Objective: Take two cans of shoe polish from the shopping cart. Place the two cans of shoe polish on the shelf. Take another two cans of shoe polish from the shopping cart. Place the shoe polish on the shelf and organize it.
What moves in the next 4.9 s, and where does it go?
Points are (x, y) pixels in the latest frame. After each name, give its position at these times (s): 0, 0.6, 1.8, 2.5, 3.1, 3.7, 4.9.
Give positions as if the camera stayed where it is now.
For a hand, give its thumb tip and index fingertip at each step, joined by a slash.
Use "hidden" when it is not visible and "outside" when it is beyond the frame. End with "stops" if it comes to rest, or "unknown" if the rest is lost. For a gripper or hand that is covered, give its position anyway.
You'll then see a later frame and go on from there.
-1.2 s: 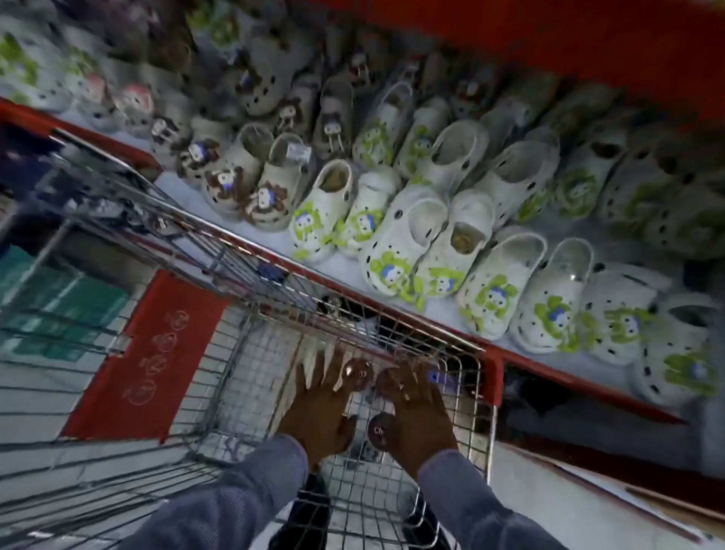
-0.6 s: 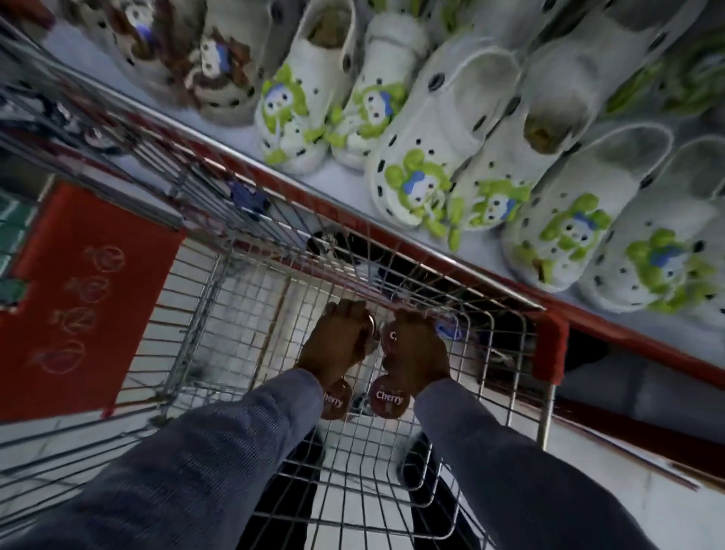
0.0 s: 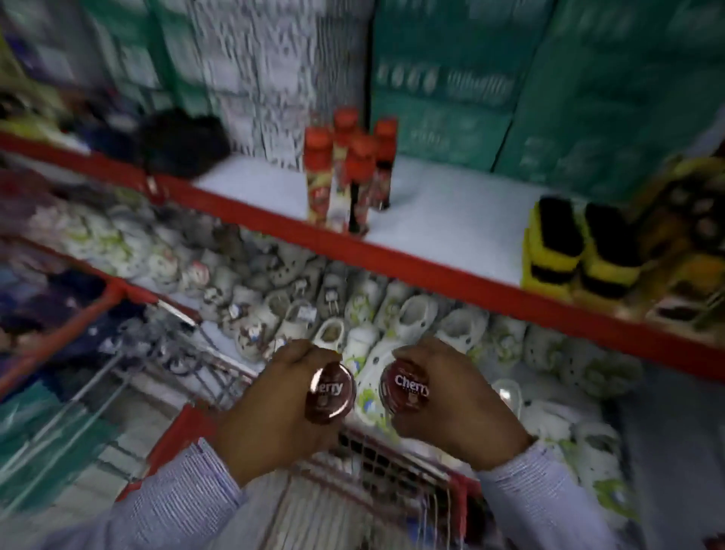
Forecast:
round Cherry shoe polish tin: (330, 392) (430, 200) (424, 209) (424, 209) (424, 209) (424, 209) (435, 208)
round Cherry shoe polish tin: (406, 389) (484, 206) (477, 221) (477, 221) (477, 221) (477, 221) (466, 214)
round Cherry shoe polish tin: hidden hidden hidden hidden (337, 478) (419, 238) (421, 243)
round Cherry shoe polish tin: hidden hidden hidden hidden (379, 460) (485, 244) (467, 252)
left hand: (332, 438)/(342, 359) (437, 232)/(435, 168) (380, 415)/(393, 359) outside (340, 511)/(347, 458) (434, 272)/(444, 220) (447, 207)/(449, 200)
right hand: (394, 426)/(392, 370) (464, 232)/(497, 178) (425, 422)/(440, 358) outside (369, 488)/(378, 449) (454, 262)/(474, 224) (465, 213)/(461, 213)

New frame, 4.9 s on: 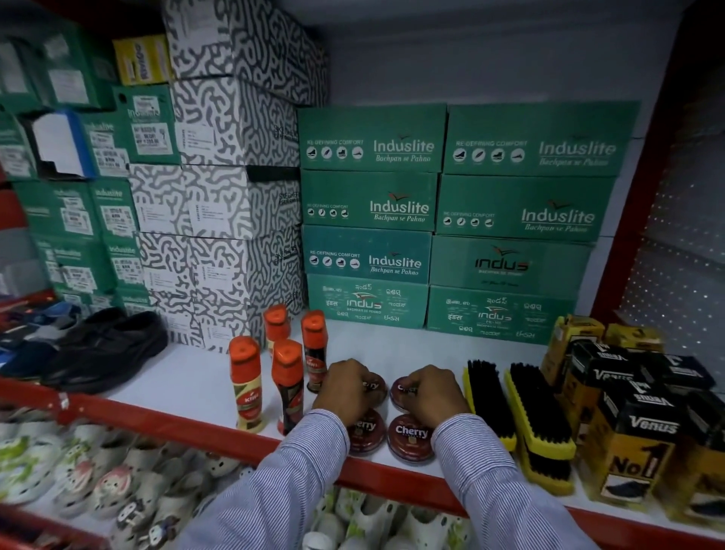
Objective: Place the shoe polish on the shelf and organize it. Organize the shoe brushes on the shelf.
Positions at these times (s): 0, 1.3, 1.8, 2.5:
stacked yellow and black shoe brushes: (488, 403) (488, 403) (488, 403) (490, 420)
left hand: (382, 388)/(385, 379) (378, 435)/(380, 418) (379, 434)/(378, 420) (498, 437)/(512, 399)
right hand: (401, 393)/(398, 392) (393, 431)/(393, 429) (394, 436)/(392, 429) (561, 443)/(528, 403)

